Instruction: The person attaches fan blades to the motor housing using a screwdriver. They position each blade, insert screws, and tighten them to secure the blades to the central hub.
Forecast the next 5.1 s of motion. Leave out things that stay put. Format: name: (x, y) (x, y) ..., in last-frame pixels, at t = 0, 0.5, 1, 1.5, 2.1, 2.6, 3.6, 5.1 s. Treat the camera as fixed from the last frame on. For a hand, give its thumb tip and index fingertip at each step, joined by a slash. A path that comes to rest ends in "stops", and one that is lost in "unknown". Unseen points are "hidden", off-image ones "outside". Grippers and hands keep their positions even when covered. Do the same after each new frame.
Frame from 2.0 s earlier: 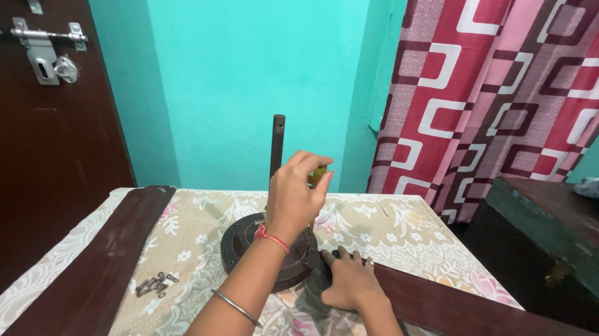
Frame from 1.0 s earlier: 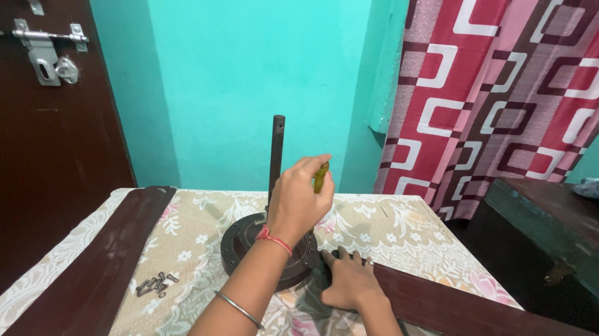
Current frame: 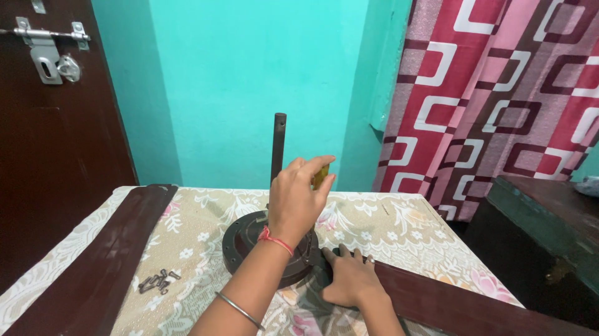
left hand: (332, 175)/(330, 158) (329, 170)/(329, 158) (338, 167)/(329, 166) (343, 166)/(334, 168) (341, 166)/(332, 168) (337, 170)/(331, 167) (336, 172)/(333, 162) (329, 173)/(323, 163)

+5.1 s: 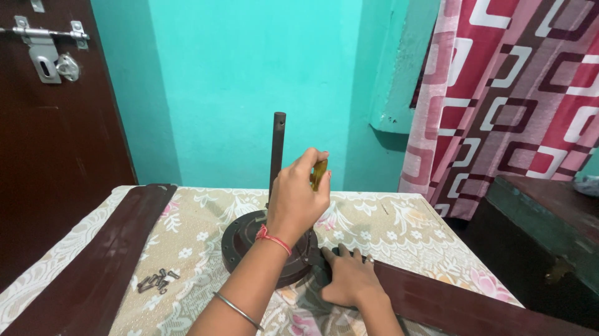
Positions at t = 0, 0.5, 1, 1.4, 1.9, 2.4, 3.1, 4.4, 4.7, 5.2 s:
left hand: (328, 171)/(322, 162) (334, 172)/(322, 160) (339, 176)/(330, 161) (331, 172)/(327, 157) (335, 174)/(331, 157) (340, 179)/(331, 158) (335, 177)/(330, 156) (338, 178)/(332, 156) (330, 177)/(327, 155) (335, 179)/(323, 157)

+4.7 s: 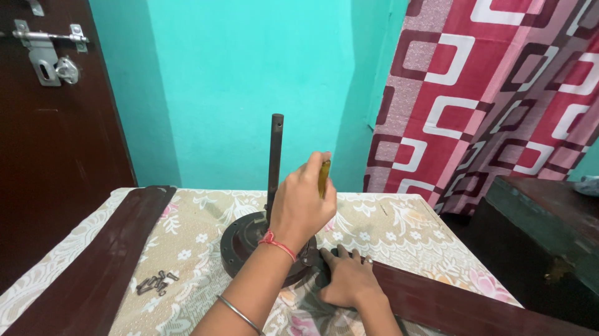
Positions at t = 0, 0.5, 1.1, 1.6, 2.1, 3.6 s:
yellow-handled screwdriver: (323, 181) (320, 179) (323, 179) (327, 182) (318, 181) (288, 199)
left hand: (329, 178)/(327, 156) (334, 181)/(322, 159) (335, 182)/(327, 159) (333, 182)/(328, 162) (329, 181)/(323, 158) (305, 206)/(284, 168)
right hand: (323, 297)/(326, 248) (327, 297)/(326, 248) (325, 297)/(326, 248) (301, 278)/(315, 244) (306, 266)/(310, 255) (305, 266)/(309, 259)

